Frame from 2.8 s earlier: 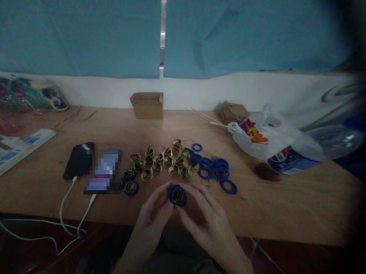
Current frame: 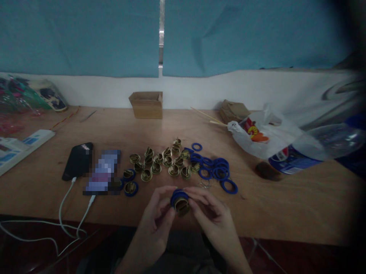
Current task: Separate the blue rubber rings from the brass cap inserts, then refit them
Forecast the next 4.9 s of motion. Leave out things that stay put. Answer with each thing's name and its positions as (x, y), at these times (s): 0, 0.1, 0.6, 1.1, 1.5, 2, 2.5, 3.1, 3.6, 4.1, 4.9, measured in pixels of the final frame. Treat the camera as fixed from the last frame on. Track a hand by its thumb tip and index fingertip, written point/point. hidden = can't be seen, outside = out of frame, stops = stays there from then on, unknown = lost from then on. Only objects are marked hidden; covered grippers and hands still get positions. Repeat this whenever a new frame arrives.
brass cap insert: (182, 206) (181, 205) (182, 210) (171, 202) (161, 196) (163, 201) (164, 201) (167, 206) (172, 211) (173, 217) hidden
blue rubber ring: (180, 200) (180, 200) (182, 203) (170, 204) (160, 196) (163, 201) (164, 202) (163, 208) (169, 213) (177, 219) (175, 220)
small metal pin: hidden hidden hidden hidden hidden hidden hidden (191, 216) (183, 214) hidden hidden
left hand: (177, 205)/(177, 191) (180, 209)/(178, 193) (176, 200)/(182, 198) (172, 209)/(172, 194) (162, 204)/(158, 187) (166, 210)/(161, 193) (166, 212)/(161, 195) (168, 219)/(164, 202) (172, 223)/(172, 206) (172, 225)/(181, 213) (169, 228)/(174, 211)
right hand: (189, 201)/(184, 193) (189, 199)/(185, 191) (192, 207)/(189, 198) (182, 221)/(174, 208) (206, 194)/(211, 192) (214, 210)/(219, 204) (212, 207)/(215, 205) (194, 208)/(193, 204) (193, 219)/(189, 222) (185, 216)/(184, 219) (182, 224)/(183, 202)

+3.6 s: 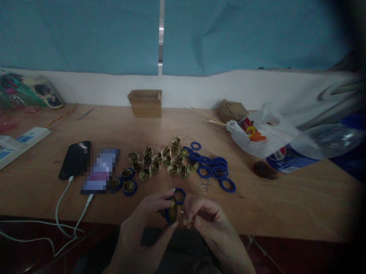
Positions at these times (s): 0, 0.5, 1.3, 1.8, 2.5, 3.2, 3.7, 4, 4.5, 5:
brass cap insert: (172, 210) (174, 216) hidden hidden (177, 211) (178, 215) (179, 211) (180, 218) (182, 223) (182, 221)
blue rubber ring: (169, 212) (177, 218) (176, 219) (180, 225) (174, 211) (175, 214) (174, 211) (174, 220) (178, 224) (179, 221)
left hand: (171, 222)/(172, 205) (172, 224)/(181, 211) (169, 227)/(175, 210) (169, 231)/(178, 231) (174, 211)/(178, 198) (173, 210)/(180, 201) (176, 219)/(181, 200) (178, 229)/(181, 214) (181, 233)/(186, 219) (181, 232)/(179, 205)
right hand: (194, 218)/(190, 221) (185, 215)/(184, 218) (182, 223)/(183, 201) (184, 228)/(191, 205) (180, 198)/(183, 215) (178, 202)/(184, 219) (187, 204)/(184, 217) (189, 210)/(188, 226) (190, 214)/(193, 227) (186, 207)/(193, 222)

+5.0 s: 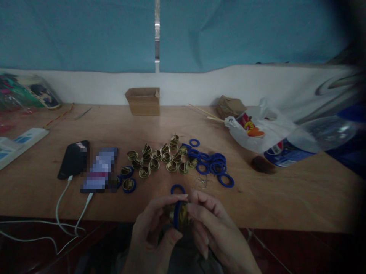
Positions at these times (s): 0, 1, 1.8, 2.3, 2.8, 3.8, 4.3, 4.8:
brass cap insert: (181, 215) (184, 216) (176, 205) (175, 216) (179, 220) (180, 226) (182, 225) (181, 214)
blue rubber ring: (177, 215) (182, 212) (176, 204) (180, 217) (181, 220) (182, 226) (186, 227) (180, 217)
small metal pin: hidden (190, 210) (212, 210) (189, 218) hidden hidden hidden hidden
left hand: (179, 226)/(177, 200) (182, 207)/(188, 219) (171, 208)/(182, 191) (193, 245)/(178, 193) (194, 244)/(176, 197) (194, 249)/(178, 206) (198, 249)/(181, 207) (176, 204)/(179, 199)
right hand: (184, 202)/(191, 217) (193, 203)/(197, 220) (208, 216)/(198, 223) (198, 206)/(194, 223) (192, 212)/(191, 225) (190, 214)/(192, 232) (190, 215)/(190, 230) (183, 201)/(183, 222)

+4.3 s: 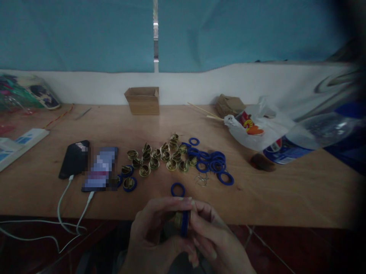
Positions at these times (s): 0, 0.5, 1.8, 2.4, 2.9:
brass cap insert: (182, 221) (181, 211) (180, 204) (172, 211) hidden
blue rubber ring: (185, 223) (179, 214) (179, 207) (176, 211) (145, 198)
left hand: (197, 245)/(181, 203) (176, 201)/(179, 196) (175, 198)/(179, 193) (179, 220)/(177, 199) (148, 198)/(150, 192)
right hand: (189, 211)/(190, 227) (183, 198)/(183, 219) (185, 194)/(185, 214) (178, 203)/(184, 200) (205, 190)/(205, 195)

